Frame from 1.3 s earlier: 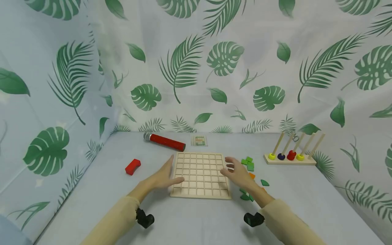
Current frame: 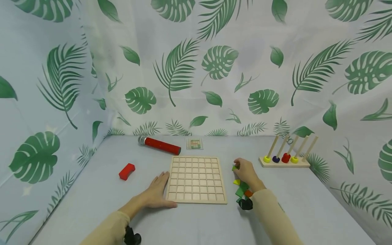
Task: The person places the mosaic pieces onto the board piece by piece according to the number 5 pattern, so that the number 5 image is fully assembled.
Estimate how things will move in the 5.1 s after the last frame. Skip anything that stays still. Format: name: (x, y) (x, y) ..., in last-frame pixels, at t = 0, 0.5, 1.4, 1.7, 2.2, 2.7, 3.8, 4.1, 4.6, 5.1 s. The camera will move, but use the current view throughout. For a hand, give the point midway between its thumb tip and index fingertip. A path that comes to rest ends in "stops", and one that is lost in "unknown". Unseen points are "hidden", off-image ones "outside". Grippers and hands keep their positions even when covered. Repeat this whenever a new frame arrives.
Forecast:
light green square tile: (235, 167) (232, 162) (208, 163) stops
light green square tile: (240, 165) (240, 165) (240, 165) (240, 165) (240, 165) hidden (240, 164) (236, 162) (218, 160) (204, 162)
right hand: (240, 166) (238, 161) (213, 161) (212, 162) (215, 160) (230, 160) (245, 163) (242, 161) (224, 157) (209, 160)

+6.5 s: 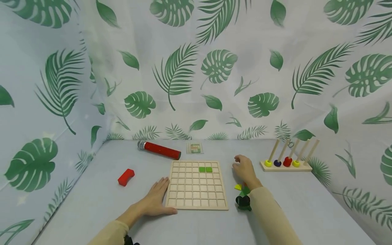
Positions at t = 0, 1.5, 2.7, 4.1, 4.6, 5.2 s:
light green square tile: hidden (231, 159) (196, 166) stops
right hand: (240, 161) (235, 158) (200, 166) (236, 162) (254, 171) (254, 174)

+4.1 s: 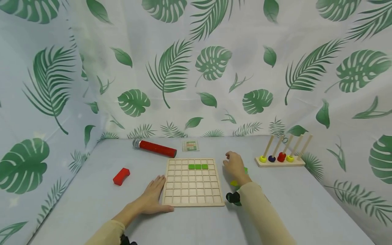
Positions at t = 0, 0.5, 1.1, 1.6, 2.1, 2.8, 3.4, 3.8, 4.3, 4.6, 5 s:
dark green quarter-circle tile: (245, 201) (245, 201) (245, 201) (245, 201) (245, 201) (229, 183) (197, 165) (189, 165) (187, 164) stops
right hand: (231, 158) (249, 167) (249, 171) (258, 184) (249, 201) (232, 181) (198, 165) (191, 164) stops

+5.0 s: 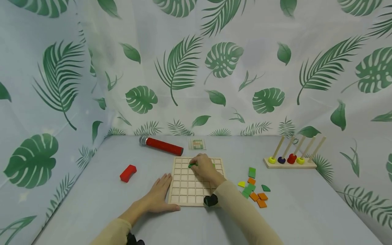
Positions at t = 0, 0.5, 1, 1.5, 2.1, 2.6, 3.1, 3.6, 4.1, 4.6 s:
orange square tile: (251, 181) (251, 181) (251, 181) (251, 181) (252, 181) (250, 176) (229, 169) (205, 171) (193, 171) (192, 171)
right hand: (197, 166) (199, 164) (219, 162) (253, 172) (259, 181) (255, 175) (234, 167) (211, 169) (199, 169) (198, 169)

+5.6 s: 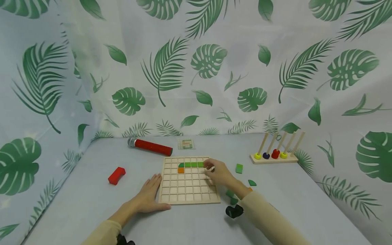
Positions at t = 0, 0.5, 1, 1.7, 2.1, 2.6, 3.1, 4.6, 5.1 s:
orange square tile: (249, 191) (249, 191) (249, 191) (232, 178) (211, 173) (192, 174) (182, 176) stops
right hand: (211, 167) (242, 178) (256, 189) (238, 177) (218, 172) (199, 172) (190, 173) (207, 172) (238, 179)

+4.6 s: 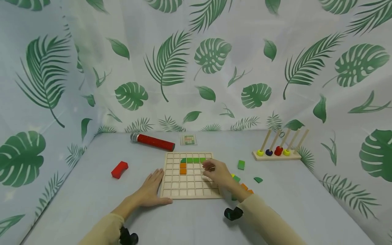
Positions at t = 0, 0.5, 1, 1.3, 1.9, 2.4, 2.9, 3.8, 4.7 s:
orange square tile: (251, 192) (251, 192) (251, 192) (250, 195) (244, 178) (229, 172) (215, 169) (192, 171) (190, 172)
right hand: (209, 168) (240, 176) (256, 190) (257, 193) (251, 177) (236, 170) (222, 168) (199, 169) (198, 169)

